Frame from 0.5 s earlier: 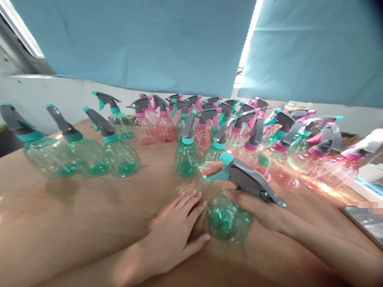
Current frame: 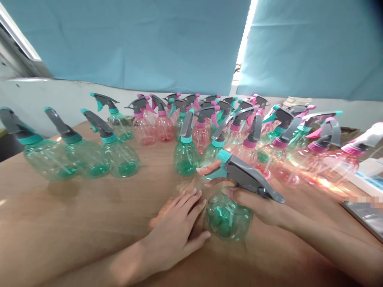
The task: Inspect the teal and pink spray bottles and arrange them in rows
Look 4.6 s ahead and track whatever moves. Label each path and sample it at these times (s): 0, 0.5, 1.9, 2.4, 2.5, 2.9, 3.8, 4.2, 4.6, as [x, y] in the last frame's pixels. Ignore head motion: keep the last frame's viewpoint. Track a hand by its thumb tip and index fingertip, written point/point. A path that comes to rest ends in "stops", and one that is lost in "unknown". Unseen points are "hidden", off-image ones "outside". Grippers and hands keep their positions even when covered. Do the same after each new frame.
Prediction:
right hand: [224, 191]/[205, 169] [223, 191]/[209, 189] unknown

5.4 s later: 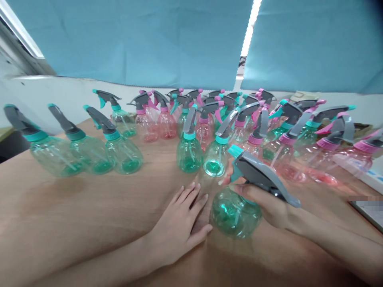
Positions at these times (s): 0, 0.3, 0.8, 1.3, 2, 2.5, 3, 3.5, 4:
right hand: [232, 186]/[226, 185] [232, 182]/[223, 183] [229, 182]/[217, 175] [232, 184]/[217, 179] [235, 188]/[224, 189] [236, 189]/[229, 185] [235, 187]/[225, 187] [232, 185]/[217, 179] [235, 187]/[215, 172]

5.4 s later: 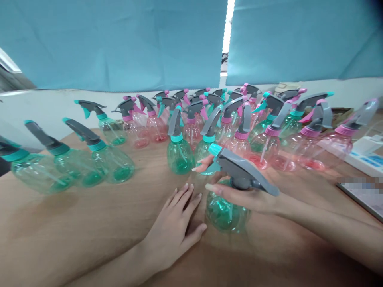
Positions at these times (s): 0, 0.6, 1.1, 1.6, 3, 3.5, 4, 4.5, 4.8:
teal spray bottle with grey trigger head: [228, 197] [230, 203] [189, 221] [122, 235] [142, 161] [143, 162] [147, 162] [147, 162] [145, 158]
left hand: [204, 225]/[202, 196] [203, 224]/[202, 196] [186, 251]/[178, 203] unknown
right hand: [209, 186]/[194, 165] [206, 181]/[215, 186] [149, 212]/[153, 191] [83, 262]/[108, 221] [124, 159]/[136, 143] [127, 167]/[144, 143] [130, 170]/[146, 151] [131, 170]/[146, 151] [132, 177]/[145, 146]

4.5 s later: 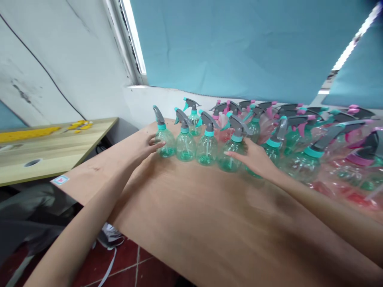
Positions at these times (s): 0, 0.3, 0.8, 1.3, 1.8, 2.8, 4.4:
teal spray bottle with grey trigger head: [270, 152] [270, 152] [270, 152] [267, 152] [308, 196] outside [381, 210]
left hand: [168, 142]/[168, 134] [162, 146]/[150, 137] [215, 173]/[211, 170] [255, 187]/[249, 185] [315, 222]/[292, 178] [331, 245]/[319, 197] [313, 230]/[303, 201]
right hand: [226, 152]/[235, 141] [235, 157]/[242, 136] [290, 157]/[288, 151] [264, 151]/[270, 146] [339, 216]/[308, 184] [375, 193]/[361, 181] [370, 189]/[356, 183]

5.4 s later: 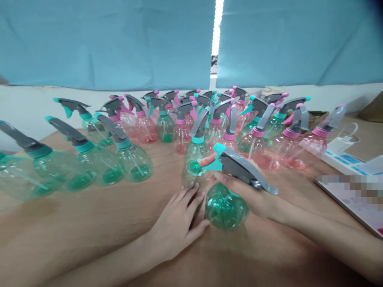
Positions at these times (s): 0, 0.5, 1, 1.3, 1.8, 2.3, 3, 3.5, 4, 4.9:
right hand: [217, 178]/[204, 165] [217, 178]/[207, 172] [217, 178]/[206, 172] [216, 178]/[203, 167] [218, 177]/[216, 182] [215, 172]/[227, 182] [216, 175]/[210, 175] [216, 176]/[209, 168] [216, 176]/[206, 164] unknown

